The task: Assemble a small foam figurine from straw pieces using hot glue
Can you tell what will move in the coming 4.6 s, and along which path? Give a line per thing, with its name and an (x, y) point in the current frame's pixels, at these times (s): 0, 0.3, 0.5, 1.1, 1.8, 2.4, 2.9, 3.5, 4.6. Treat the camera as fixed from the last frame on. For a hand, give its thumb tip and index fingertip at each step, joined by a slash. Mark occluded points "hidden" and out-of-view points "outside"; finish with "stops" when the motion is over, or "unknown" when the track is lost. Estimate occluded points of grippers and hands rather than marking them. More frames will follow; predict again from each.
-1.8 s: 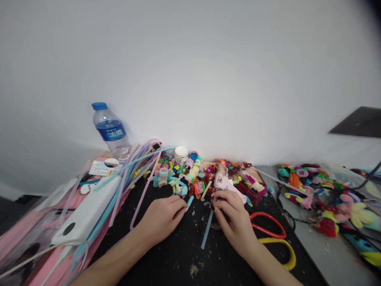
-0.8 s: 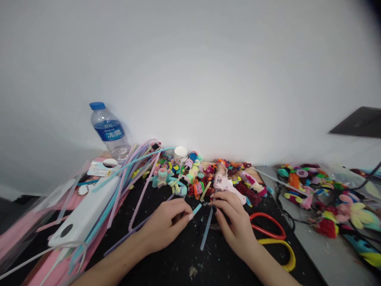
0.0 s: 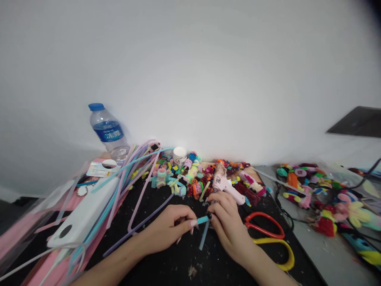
short light-blue fuzzy stem piece: (202, 220) (204, 219) (202, 221) (203, 222) (201, 226) (195, 222) (189, 210) (186, 207) (186, 199)
pink hot glue gun: (224, 184) (224, 184) (224, 184) (224, 184) (224, 184) (224, 184) (223, 182) (235, 188) (223, 212)
left hand: (198, 221)/(194, 232) (197, 217)/(197, 230) (197, 216)/(199, 218) (201, 229)/(196, 224) (202, 226)/(197, 222) (201, 222)/(193, 219) (194, 206)/(193, 202) (190, 200)/(191, 200) (188, 198)/(187, 192)
right hand: (214, 214)/(208, 216) (215, 212)/(211, 216) (214, 213)/(210, 217) (211, 214)/(208, 220) (210, 222)/(205, 226) (218, 214)/(212, 203) (230, 197)/(228, 179) (231, 193)/(232, 180) (214, 215)/(212, 211)

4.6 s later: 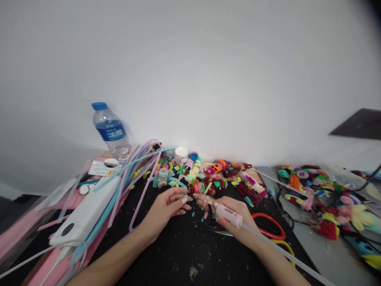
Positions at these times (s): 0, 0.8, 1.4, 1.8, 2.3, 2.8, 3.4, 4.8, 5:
left hand: (189, 198)/(188, 193) (187, 198)/(186, 192) (184, 196)/(190, 189) (185, 199)/(186, 198) (182, 199)/(188, 195) (186, 200)/(188, 193) (185, 200)/(188, 194) (182, 191)/(180, 186) (181, 189)/(179, 184)
right hand: (215, 216)/(213, 211) (217, 216)/(214, 211) (216, 214)/(214, 211) (215, 217)/(213, 213) (215, 219)/(218, 218) stops

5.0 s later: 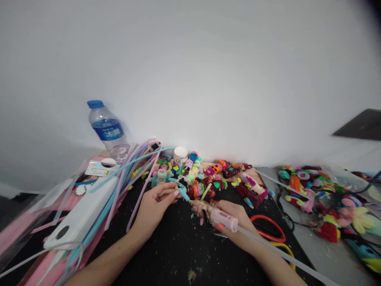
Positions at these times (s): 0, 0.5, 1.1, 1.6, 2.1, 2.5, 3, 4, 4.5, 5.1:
short light-blue fuzzy stem piece: (183, 194) (177, 186) (177, 185) (177, 183) (185, 197) (187, 210) (187, 211) (187, 204) (189, 205) (203, 217)
pink hot glue gun: (220, 217) (228, 201) (224, 183) (224, 183) (224, 183) (224, 183) (224, 183) (224, 183) (225, 184) (226, 185)
short pale-yellow fuzzy stem piece: hidden hidden hidden hidden hidden hidden hidden (181, 195) (184, 197) (198, 216)
left hand: (179, 191)/(178, 185) (171, 185)/(169, 178) (171, 185)/(173, 177) (174, 183)/(176, 175) (181, 193)/(182, 184) (184, 204)/(190, 198) (185, 209)/(193, 202) (185, 198)/(185, 191) (186, 198)/(187, 190) (198, 209)/(196, 198)
right hand: (215, 222)/(218, 221) (224, 206)/(224, 189) (234, 199)/(233, 181) (231, 199)/(229, 183) (231, 197)/(230, 183) (231, 197)/(230, 183) (231, 197)/(229, 183) (231, 197)/(230, 184) (228, 206)/(222, 197) (204, 220)/(201, 217)

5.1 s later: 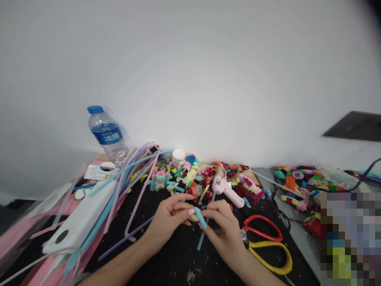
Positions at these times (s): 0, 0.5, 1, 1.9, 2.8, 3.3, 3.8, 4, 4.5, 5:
short light-blue fuzzy stem piece: (201, 218) (201, 216) (194, 205) (197, 208) (197, 210) (197, 212) stops
short pale-yellow fuzzy stem piece: (196, 217) (196, 214) (201, 206) (195, 205) (198, 209) (199, 214) (197, 214) (197, 214) (196, 210) (196, 210)
left hand: (196, 210)/(194, 199) (194, 208)/(193, 197) (189, 203)/(187, 196) (191, 205)/(189, 199) (194, 207)/(192, 199) (196, 212)/(192, 199) stops
right hand: (202, 220)/(199, 217) (203, 215)/(198, 216) (214, 213)/(206, 209) (208, 218)/(200, 208) (206, 215)/(200, 213) (205, 212)/(202, 212) (204, 212)/(202, 214) (203, 213)/(201, 215) (204, 215)/(201, 219) (204, 214)/(201, 220)

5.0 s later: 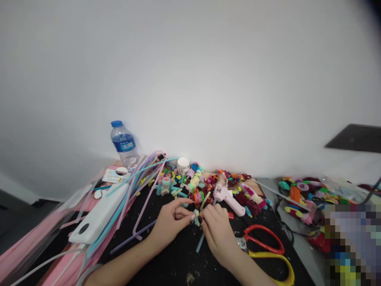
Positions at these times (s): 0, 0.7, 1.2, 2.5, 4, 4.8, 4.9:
short pale-yellow fuzzy stem piece: (197, 215) (197, 215) (198, 217) (197, 223) (197, 225) (199, 220) (198, 217)
left hand: (196, 216)/(193, 204) (196, 217)/(194, 204) (196, 220)/(196, 206) (197, 226)/(199, 226) (195, 223)/(199, 230) (193, 216)/(197, 221) (192, 214)/(197, 217)

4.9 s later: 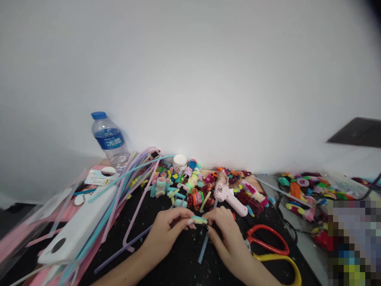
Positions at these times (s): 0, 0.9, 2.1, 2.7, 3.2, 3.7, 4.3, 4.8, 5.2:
short light-blue fuzzy stem piece: (199, 220) (199, 218) (197, 221) (199, 228) (200, 229) (200, 228) (201, 222) (196, 224) (183, 207)
short pale-yellow fuzzy stem piece: (199, 222) (197, 219) (196, 223) (201, 230) (200, 227) (200, 227) (201, 224) (194, 222) (183, 209)
left hand: (192, 219)/(197, 222) (197, 230)/(195, 207) (196, 225)/(194, 219) (196, 228)/(197, 227) (192, 226)/(197, 232) (194, 226)/(196, 231) (200, 233)/(198, 219) (201, 227)/(201, 230) (184, 203)/(187, 199)
right hand: (208, 226)/(203, 227) (210, 225)/(204, 229) (207, 231)/(202, 233) (210, 229)/(208, 238) (209, 230)/(207, 238) (210, 229)/(206, 237) (213, 225)/(210, 232) (207, 231)/(204, 238) (231, 205)/(230, 191)

